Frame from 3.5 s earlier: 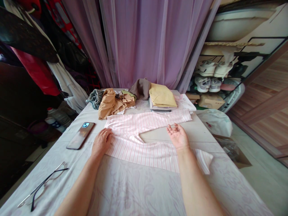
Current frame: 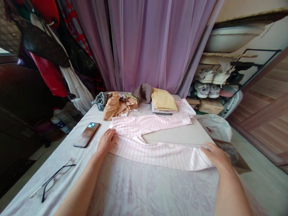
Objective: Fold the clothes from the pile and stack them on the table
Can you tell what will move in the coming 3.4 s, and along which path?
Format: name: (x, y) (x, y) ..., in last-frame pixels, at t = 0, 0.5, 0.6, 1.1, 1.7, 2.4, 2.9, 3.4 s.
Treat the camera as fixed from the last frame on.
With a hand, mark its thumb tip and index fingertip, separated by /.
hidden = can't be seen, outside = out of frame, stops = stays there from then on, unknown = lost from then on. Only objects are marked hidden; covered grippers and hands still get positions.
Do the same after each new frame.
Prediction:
pink striped pants: (140, 132) (139, 133) (140, 133) (139, 134) (138, 134) (142, 132) (145, 138) (144, 139)
left hand: (116, 135)/(117, 135) (105, 140)/(103, 141) (104, 141)/(102, 143) (101, 143)/(100, 144) (117, 144)/(120, 139) (137, 138)/(141, 137) (141, 136)/(140, 137) (140, 142)/(140, 142)
right hand: (201, 146)/(202, 145) (153, 151)/(151, 151) (142, 158)/(140, 157) (136, 159)/(137, 163) (135, 163)/(136, 169) (167, 144)/(168, 146) (182, 149)/(185, 152) (203, 150)/(205, 155)

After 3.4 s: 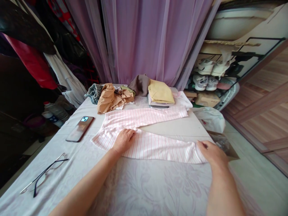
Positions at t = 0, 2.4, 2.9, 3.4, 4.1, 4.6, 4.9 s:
pink striped pants: (140, 132) (135, 127) (143, 120) (141, 119) (142, 128) (141, 131) (143, 130)
left hand: (135, 135)/(136, 135) (98, 148)/(111, 141) (108, 115)/(110, 116) (114, 115)/(111, 114) (108, 115)/(106, 117) (105, 119)/(105, 118) (106, 120)/(105, 117)
right hand: (197, 141)/(198, 146) (200, 149)/(203, 154) (199, 117)/(193, 118) (180, 111)/(182, 114) (196, 118)/(197, 116) (188, 126)/(190, 129) (193, 125)/(195, 125)

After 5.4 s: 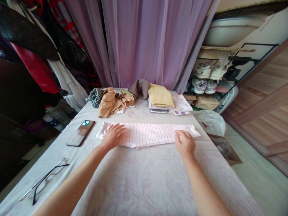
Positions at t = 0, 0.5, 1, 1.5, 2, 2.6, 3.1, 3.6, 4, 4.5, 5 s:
left hand: (123, 134)/(125, 130) (133, 143)/(134, 135) (132, 141)/(134, 134) (132, 142)/(133, 138) (132, 152)/(135, 150) (133, 152)/(133, 152) (133, 153)/(135, 152) (132, 153)/(135, 152) (133, 153)/(135, 152) (132, 153)/(135, 153) (112, 136)/(115, 133)
right hand: (177, 135)/(174, 133) (142, 151)/(139, 148) (137, 150)/(135, 151) (137, 153)/(135, 157) (137, 154)/(133, 154) (139, 152)/(134, 153) (138, 126)/(138, 125) (140, 127)/(139, 128) (137, 126)/(139, 127) (138, 124)/(139, 124) (130, 123)/(130, 124)

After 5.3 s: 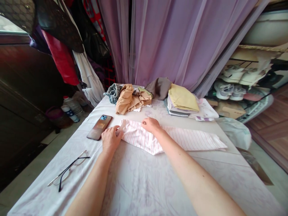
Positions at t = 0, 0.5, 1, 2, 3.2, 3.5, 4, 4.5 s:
left hand: (121, 131)/(119, 127) (119, 132)/(118, 126) (120, 132)/(119, 131) (120, 133)/(119, 133) (118, 129)/(118, 131) (119, 130)/(117, 129) (129, 134)/(131, 128) (131, 135)/(132, 127)
right hand: (142, 124)/(142, 125) (141, 123)/(141, 125) (139, 125)/(138, 124) (128, 123)/(130, 124) (126, 121)/(127, 121) (127, 120)/(128, 121) (137, 123)/(136, 123) (146, 122)/(146, 124)

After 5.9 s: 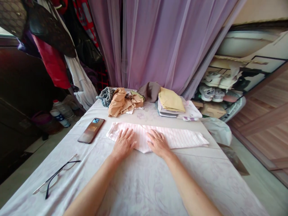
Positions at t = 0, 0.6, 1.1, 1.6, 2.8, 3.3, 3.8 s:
left hand: (135, 142)/(135, 134) (148, 156)/(149, 147) (148, 148)/(149, 146) (147, 150)/(148, 147) (147, 147)/(149, 145) (150, 154)/(151, 145) (151, 142)/(150, 137)
right hand: (148, 141)/(146, 134) (206, 141)/(207, 140) (205, 144)/(203, 144) (202, 140)/(202, 145) (202, 143)/(203, 144) (209, 146)/(212, 139) (197, 138)/(199, 137)

